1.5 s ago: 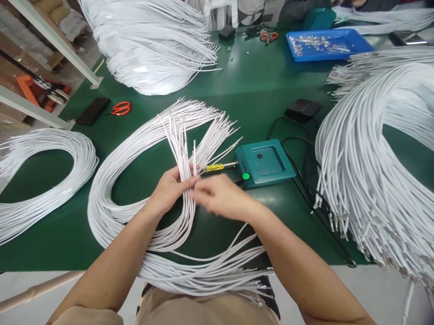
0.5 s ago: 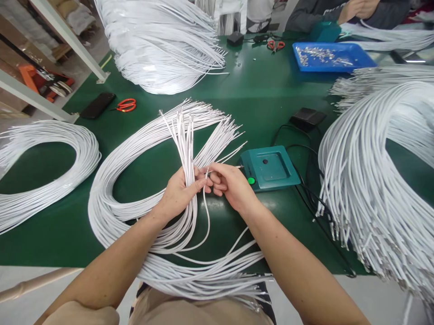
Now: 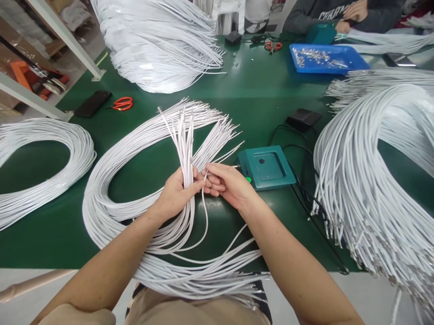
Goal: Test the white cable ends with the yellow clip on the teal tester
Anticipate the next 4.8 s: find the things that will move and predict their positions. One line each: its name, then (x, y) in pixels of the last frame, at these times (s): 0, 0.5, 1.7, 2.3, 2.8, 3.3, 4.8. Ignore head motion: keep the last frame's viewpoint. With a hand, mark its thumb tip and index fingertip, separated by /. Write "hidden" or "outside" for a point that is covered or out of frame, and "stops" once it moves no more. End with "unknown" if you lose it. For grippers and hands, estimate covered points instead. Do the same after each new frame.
single white cable: (206, 217) (206, 215) (206, 212) (206, 212) (201, 188) hidden hidden
single white cable: hidden hidden hidden hidden hidden (203, 199) (209, 219)
left hand: (205, 181)/(196, 177) (203, 179)/(201, 162) (205, 176)/(203, 165) (206, 177)/(204, 167) (202, 177)/(199, 163) (206, 182)/(206, 175) (206, 181)/(197, 176)
right hand: (207, 162)/(211, 178) (205, 169)/(204, 174) (228, 167)/(223, 171) (238, 158)/(240, 144) (183, 225)/(193, 224) (206, 171)/(207, 177) (202, 170)/(210, 179)

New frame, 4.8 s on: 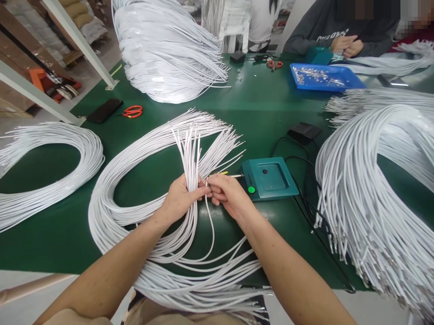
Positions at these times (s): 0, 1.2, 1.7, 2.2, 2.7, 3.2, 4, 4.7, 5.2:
single white cable: (212, 227) (211, 228) (213, 224) (212, 225) (211, 225) (208, 209) hidden hidden hidden
left hand: (211, 189)/(201, 184) (208, 189)/(210, 177) (209, 184)/(207, 173) (209, 186)/(208, 175) (205, 184)/(203, 173) (203, 179)/(203, 176) (210, 190)/(202, 186) stops
right hand: (207, 178)/(214, 187) (208, 183)/(208, 187) (232, 178)/(226, 181) (232, 176)/(226, 180) (233, 168)/(233, 158) (189, 250)/(197, 250) (204, 178)/(206, 183) (209, 174)/(209, 183) (210, 171)/(206, 182)

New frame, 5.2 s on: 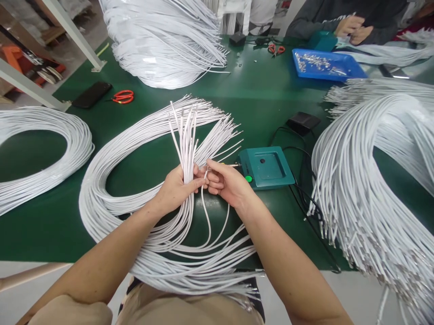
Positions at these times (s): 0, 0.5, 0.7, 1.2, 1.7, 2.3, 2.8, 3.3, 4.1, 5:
single white cable: (208, 220) (209, 219) (209, 218) (210, 219) (210, 217) (209, 218) (213, 199) hidden hidden hidden
left hand: (207, 179)/(197, 176) (205, 176)/(202, 162) (205, 176)/(204, 162) (206, 177)/(205, 165) (208, 176)/(206, 167) (202, 175)/(200, 162) (201, 174)/(202, 167) (207, 183)/(202, 176) (205, 172)/(197, 172) (205, 174)/(198, 174)
right hand: (207, 159)/(204, 171) (206, 160)/(204, 169) (205, 163)/(202, 170) (221, 165)/(220, 166) (229, 165)/(223, 169) (235, 157)/(237, 146) (210, 239)/(205, 244) (200, 257)/(211, 267) (205, 161)/(209, 171) (209, 157)/(206, 170)

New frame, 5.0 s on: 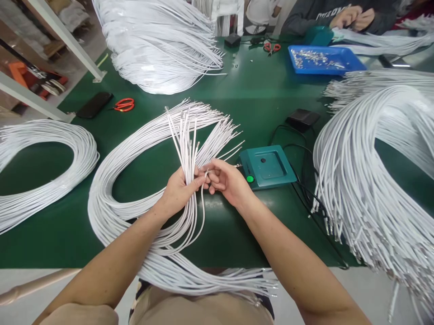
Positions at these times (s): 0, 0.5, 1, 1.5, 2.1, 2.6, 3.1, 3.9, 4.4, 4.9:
bundle of white cables: (189, 172) (188, 172) (188, 173) (193, 173) (195, 173) (193, 172) (188, 173) (185, 177) (181, 175) (181, 176)
left hand: (206, 178)/(199, 177) (205, 176)/(200, 169) (204, 178)/(203, 163) (209, 178)/(206, 168) (206, 178)/(206, 167) (206, 180)/(204, 169) (199, 176)/(202, 170) (202, 183)/(197, 180) stops
right hand: (209, 161)/(206, 174) (206, 162)/(211, 176) (205, 169)/(202, 175) (224, 167)/(222, 170) (228, 167)/(223, 172) (241, 162)/(241, 149) (186, 263)/(185, 257) (198, 166)/(205, 171) (200, 157)/(196, 168) (196, 158)/(196, 167)

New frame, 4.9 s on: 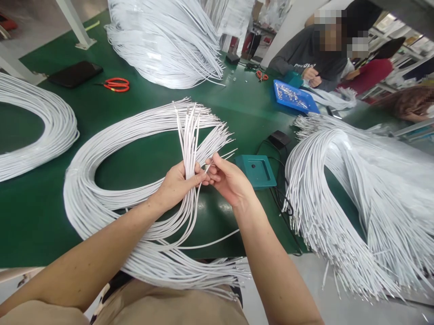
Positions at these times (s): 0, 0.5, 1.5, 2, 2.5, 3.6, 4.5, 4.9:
left hand: (209, 173)/(201, 173) (207, 174)/(201, 165) (209, 175)/(207, 162) (207, 175)/(205, 162) (206, 177)/(205, 164) (208, 183)/(207, 168) (211, 184)/(205, 177) (208, 182)/(202, 175)
right hand: (215, 153)/(207, 162) (210, 160)/(206, 161) (222, 169)/(220, 170) (227, 168)/(222, 172) (239, 162)/(241, 149) (215, 176)/(213, 181) (209, 158)/(209, 173) (214, 165)/(212, 176)

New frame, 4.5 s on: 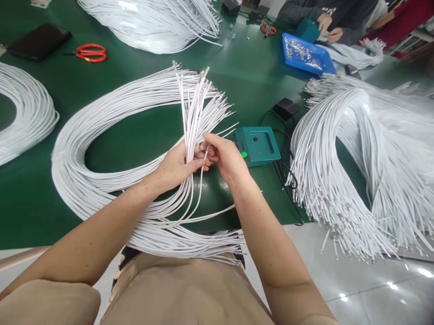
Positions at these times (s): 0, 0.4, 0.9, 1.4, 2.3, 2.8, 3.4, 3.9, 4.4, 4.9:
single white cable: hidden hidden hidden hidden hidden hidden (205, 200) (208, 193) (214, 192) (211, 195)
left hand: (210, 161)/(202, 153) (206, 159)/(199, 152) (206, 158)/(208, 142) (205, 155)/(203, 140) (204, 155)/(203, 142) (204, 155)/(201, 146) (213, 163)/(207, 159) (211, 163)/(197, 153) stops
right hand: (204, 131)/(206, 148) (211, 138)/(210, 152) (210, 146)/(206, 154) (222, 145)/(219, 143) (238, 137)/(241, 122) (184, 187)/(189, 188) (218, 149)/(215, 159) (215, 157)/(213, 166) (213, 149)/(211, 156) (212, 149)/(209, 156)

